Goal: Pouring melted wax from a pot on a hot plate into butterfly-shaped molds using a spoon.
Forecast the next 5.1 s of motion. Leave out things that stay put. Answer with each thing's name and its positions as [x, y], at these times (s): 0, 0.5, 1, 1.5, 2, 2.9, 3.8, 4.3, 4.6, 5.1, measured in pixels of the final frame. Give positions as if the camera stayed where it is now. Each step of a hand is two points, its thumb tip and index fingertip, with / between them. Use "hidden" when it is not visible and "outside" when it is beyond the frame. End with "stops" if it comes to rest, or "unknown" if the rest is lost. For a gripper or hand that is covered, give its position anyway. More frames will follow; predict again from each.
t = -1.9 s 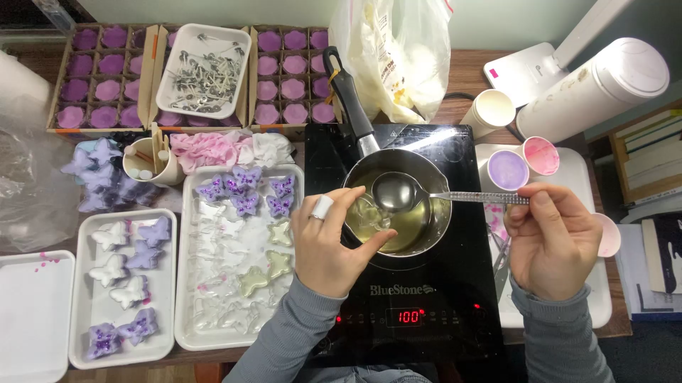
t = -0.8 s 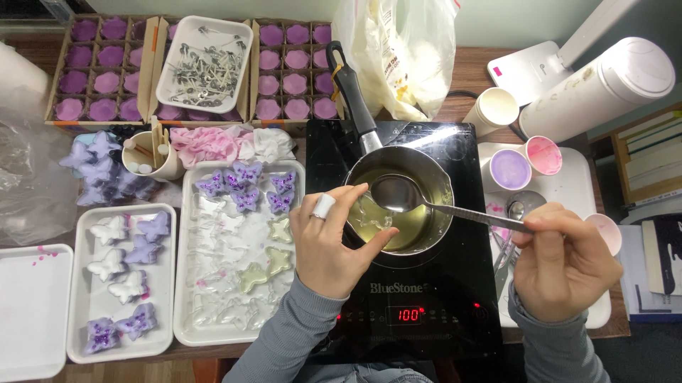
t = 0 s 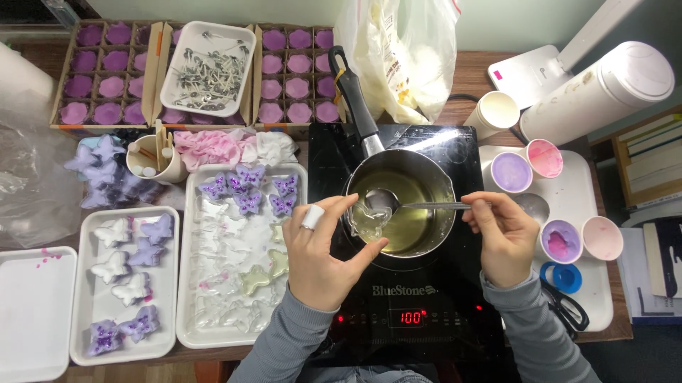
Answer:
metal spoon: [422, 205] [418, 209] [455, 181] [446, 197] [448, 210] [456, 191] [412, 202] [418, 198] stops
clear butterfly mold: [368, 220] [365, 218] [377, 218] [380, 209] [378, 210] [371, 214] [362, 227] [364, 227] [355, 228] [325, 240]
left hand: [382, 243]/[353, 198] [379, 242]/[350, 196] [388, 242]/[361, 196] [396, 232]/[368, 187] [394, 232]/[366, 188] [384, 238]/[353, 192] [375, 253]/[343, 207] [380, 252]/[343, 203] [370, 250]/[330, 201] [346, 258]/[298, 215]
right hand: [476, 202]/[469, 197] [484, 201]/[473, 197] [537, 183]/[524, 180] [531, 193]/[518, 188] [536, 219]/[526, 216] [531, 197]/[523, 191] [465, 199]/[475, 184] [397, 236]/[409, 201] [359, 250]/[365, 208] [325, 260]/[325, 220]

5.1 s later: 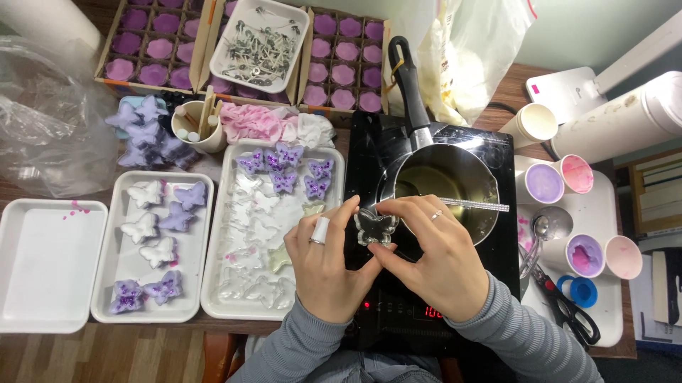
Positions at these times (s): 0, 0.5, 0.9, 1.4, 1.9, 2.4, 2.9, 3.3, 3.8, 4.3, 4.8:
clear butterfly mold: [375, 227] [329, 228] [300, 223] [282, 212] [277, 216] [277, 212] [276, 212] [277, 212] [276, 212] hidden hidden
left hand: [389, 247]/[353, 198] [330, 248]/[297, 200] [297, 247]/[262, 198] [263, 243]/[240, 210] [258, 237]/[245, 211] [262, 233]/[251, 213] [262, 235]/[247, 208] [267, 235]/[252, 209] [252, 231]/[239, 208] [227, 229]/[226, 214] [220, 225]/[215, 201]
right hand: [374, 246]/[382, 207] [315, 246]/[315, 210] [278, 239]/[282, 204] [263, 222]/[267, 192] [259, 223]/[261, 200] [259, 218]/[263, 199] [259, 218]/[263, 200] [260, 216]/[266, 200] [263, 219]/[266, 202] [246, 241]/[245, 215] [244, 234]/[248, 207]

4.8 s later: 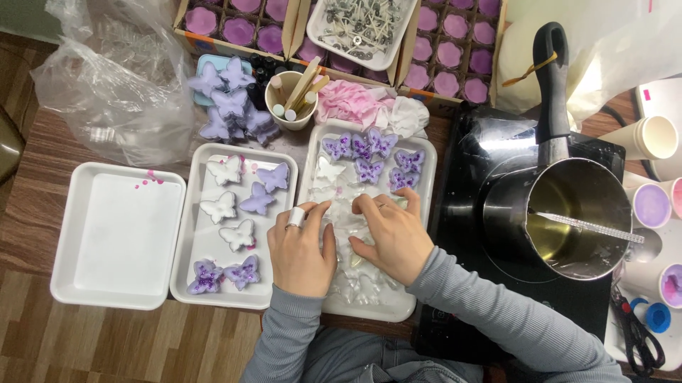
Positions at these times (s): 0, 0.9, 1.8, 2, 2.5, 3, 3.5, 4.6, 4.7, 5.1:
metal spoon: [582, 223] [582, 223] [552, 220] [556, 220] [585, 225] [549, 241] [570, 224] [631, 236] [637, 240] [639, 252]
clear butterfly mold: [337, 216] [406, 242] [583, 272] [587, 264] [582, 250] [587, 250] [589, 247] [611, 238] stops
left hand: [329, 228]/[325, 201] [413, 264]/[399, 215] [573, 300]/[569, 248] [579, 291]/[577, 242] [577, 278]/[572, 231] [576, 276]/[582, 226] [579, 272]/[581, 225] [607, 263]/[601, 217] stops
right hand: [352, 240]/[359, 210] [468, 272]/[484, 237] [654, 243]/[669, 239] [660, 241]/[667, 238] outside/[677, 240] [649, 251]/[631, 244] outside/[676, 241] outside outside outside

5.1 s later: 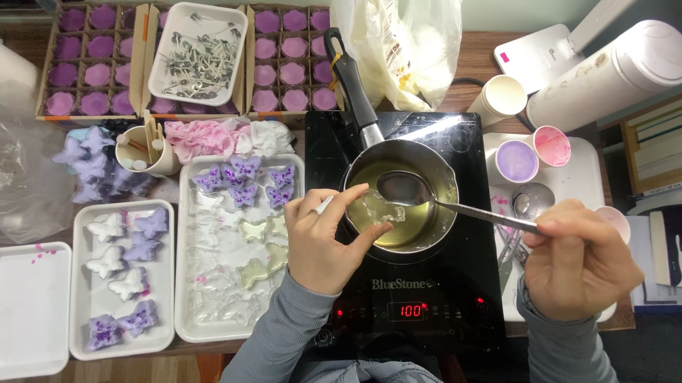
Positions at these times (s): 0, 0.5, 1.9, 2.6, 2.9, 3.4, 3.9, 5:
metal spoon: [460, 209] [474, 176] [465, 174] [458, 199] [459, 206] [456, 186] [426, 191] [419, 185]
clear butterfly mold: [380, 206] [372, 206] [372, 206] [376, 205] [373, 205] [371, 204] [371, 204] [338, 235]
left hand: [389, 227]/[365, 189] [380, 231]/[354, 192] [380, 230]/[353, 194] [386, 227]/[360, 192] [383, 228]/[356, 194] [379, 229]/[351, 192] [376, 229]/[348, 194] [342, 261]/[316, 221]
right hand: [563, 221]/[551, 220] [565, 186]/[550, 188] [554, 172]/[536, 174] [558, 206]/[542, 203] [564, 222]/[550, 217] [524, 178]/[510, 176] [475, 183]/[465, 178] [355, 268]/[346, 213]

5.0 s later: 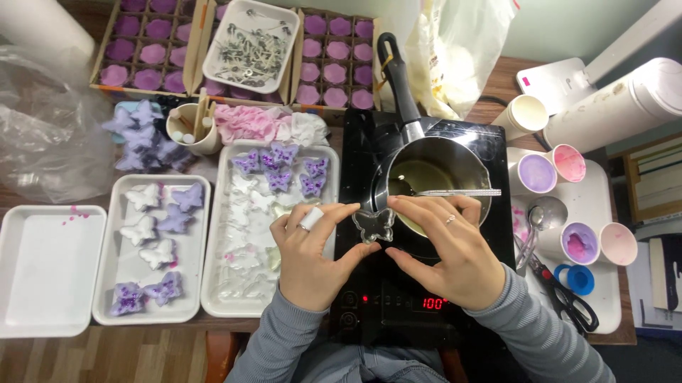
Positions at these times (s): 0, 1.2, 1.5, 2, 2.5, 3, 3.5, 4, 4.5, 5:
clear butterfly mold: [374, 224] [260, 238] stops
clear butterfly mold: [243, 259] hidden hidden hidden hidden hidden hidden hidden [237, 270] [228, 247]
left hand: [376, 249]/[356, 209] [247, 261]/[236, 235] [248, 257]/[236, 235] [247, 253]/[237, 236] [247, 259]/[239, 250] [246, 259]/[238, 254] [241, 259]/[236, 252] [234, 262]/[225, 253] [234, 260]/[230, 258] [230, 253]/[221, 237]
right hand: [392, 254]/[394, 199] [263, 253]/[250, 221] [263, 246]/[253, 221] [265, 244]/[256, 222] [264, 248]/[255, 225] [264, 245]/[256, 225] [266, 244]/[258, 222] [252, 255]/[247, 241] [249, 273]/[250, 262] [246, 268]/[245, 258]

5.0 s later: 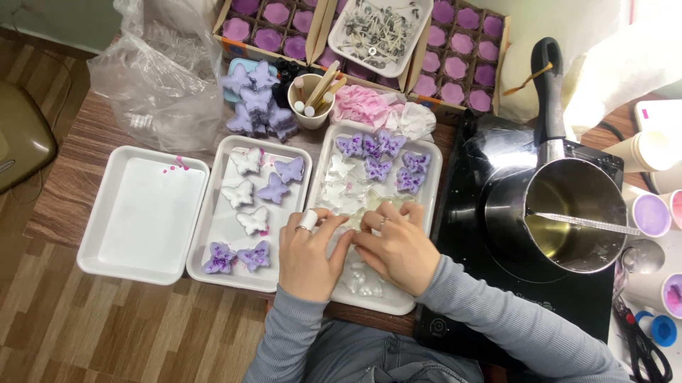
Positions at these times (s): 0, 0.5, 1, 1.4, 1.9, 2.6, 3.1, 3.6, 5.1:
metal spoon: [581, 221] [581, 221] [581, 221] [581, 221] [572, 216] [611, 216] [569, 235] [602, 218] [681, 236]
clear butterfly mold: [353, 229] [428, 244] [515, 264] [556, 259] [558, 236] [565, 221] [567, 220] [580, 217] [600, 214]
left hand: [350, 234]/[345, 216] [433, 270]/[412, 220] [507, 287]/[497, 230] [546, 282]/[540, 222] [547, 261]/[538, 203] [553, 246]/[549, 188] [556, 243]/[555, 193] [564, 239]/[563, 190] [592, 234]/[587, 186]
right hand: [360, 253]/[360, 242] [443, 262]/[440, 252] [561, 286]/[574, 267] [660, 242]/outside [640, 226]/[649, 222] [681, 235]/[673, 222] [639, 238]/[624, 232] outside/[679, 229] outside

